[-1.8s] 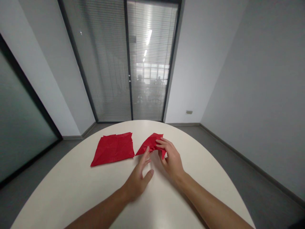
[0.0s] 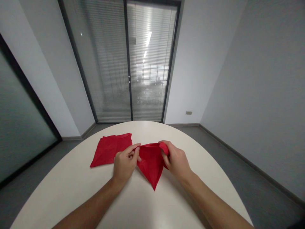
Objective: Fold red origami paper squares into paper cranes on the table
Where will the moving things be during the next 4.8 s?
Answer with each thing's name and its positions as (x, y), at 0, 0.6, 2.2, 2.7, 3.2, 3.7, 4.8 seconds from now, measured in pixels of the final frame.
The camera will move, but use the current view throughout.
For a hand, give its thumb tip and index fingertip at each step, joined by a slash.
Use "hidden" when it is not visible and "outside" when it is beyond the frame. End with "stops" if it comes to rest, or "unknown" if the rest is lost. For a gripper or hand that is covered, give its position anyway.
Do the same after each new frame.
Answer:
red origami paper square: (152, 162) (151, 164) (157, 174) (156, 172) (161, 170) (163, 170) (163, 166)
left hand: (139, 148)/(140, 144) (136, 143)/(134, 142) (158, 188)/(152, 166) (162, 198)/(164, 193) (160, 192)/(162, 192) (163, 198)/(162, 195) (147, 168)/(143, 151)
right hand: (164, 150)/(159, 144) (164, 142)/(162, 149) (148, 165)/(148, 155) (155, 161)/(158, 151) (160, 158)/(165, 149) (169, 155)/(168, 151) (176, 146)/(176, 142)

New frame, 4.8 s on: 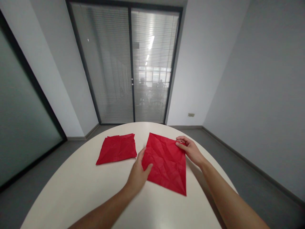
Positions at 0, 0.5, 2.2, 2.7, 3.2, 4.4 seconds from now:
red origami paper square: (165, 162) (161, 152) (112, 147) (105, 148) (107, 147) (105, 144)
stack of red paper squares: (118, 149) (118, 149) (116, 150) (109, 151) (110, 151) (104, 148)
left hand: (150, 163)/(146, 147) (144, 148)/(145, 147) (133, 154)/(129, 147) (129, 154)/(126, 148) (129, 154)/(126, 154) (144, 150)/(144, 144)
right hand: (176, 143)/(176, 140) (180, 137)/(182, 134) unknown

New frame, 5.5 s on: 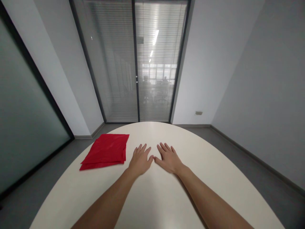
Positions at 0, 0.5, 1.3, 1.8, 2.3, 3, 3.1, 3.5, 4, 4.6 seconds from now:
red origami paper square: (107, 149) (107, 149) (105, 150) (106, 148) (151, 160) (157, 164) (156, 164) (160, 161) stops

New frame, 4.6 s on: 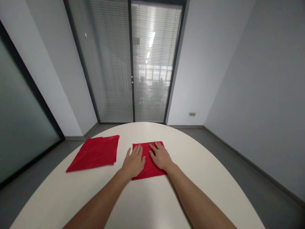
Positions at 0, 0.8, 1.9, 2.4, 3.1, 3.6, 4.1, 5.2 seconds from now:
red origami paper square: (149, 159) (148, 157) (148, 155) (148, 155) (148, 153) (147, 152) stops
left hand: (144, 156)/(142, 148) (143, 158)/(145, 150) (147, 168)/(149, 159) (146, 173)/(148, 161) (145, 169)/(146, 159) (144, 168)/(145, 158) (142, 162)/(143, 159) (135, 153)/(135, 152)
right hand: (150, 151)/(151, 144) (146, 155)/(148, 146) (150, 157)/(150, 147) (151, 159)/(149, 151) (151, 160)/(150, 158) (151, 166)/(149, 159) (152, 167)/(148, 160) (160, 149)/(160, 150)

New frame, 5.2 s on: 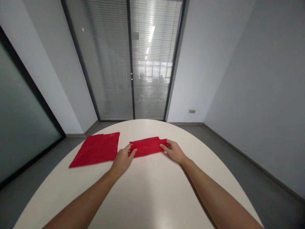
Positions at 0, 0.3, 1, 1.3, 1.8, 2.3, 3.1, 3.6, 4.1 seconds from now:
left hand: (136, 149)/(136, 148) (136, 150)/(135, 142) (136, 150)/(131, 135) (144, 159)/(145, 145) (145, 161)/(146, 150) (146, 163)/(147, 152) (144, 159)/(145, 151) (145, 161)/(147, 156) (146, 162)/(148, 154)
right hand: (161, 145)/(160, 146) (160, 144)/(160, 146) (160, 143)/(160, 142) (161, 143)/(162, 136) (146, 157)/(148, 147) (149, 157)/(146, 146) (150, 160)/(148, 148) (148, 169)/(146, 151) (150, 166)/(146, 154)

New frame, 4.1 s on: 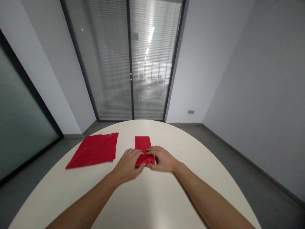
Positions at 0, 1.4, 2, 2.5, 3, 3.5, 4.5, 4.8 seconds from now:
left hand: (144, 163)/(146, 155) (137, 152)/(133, 138) (142, 160)/(148, 160) (141, 161)/(147, 159) (140, 160)/(142, 150) (140, 160)/(140, 147) (136, 152)/(137, 151) (135, 152)/(137, 151)
right hand: (148, 167)/(144, 155) (151, 152)/(149, 145) (145, 158)/(141, 150) (150, 157)/(149, 145) (152, 155)/(151, 144) (153, 155)/(150, 142) (150, 155)/(148, 147) (151, 153)/(148, 150)

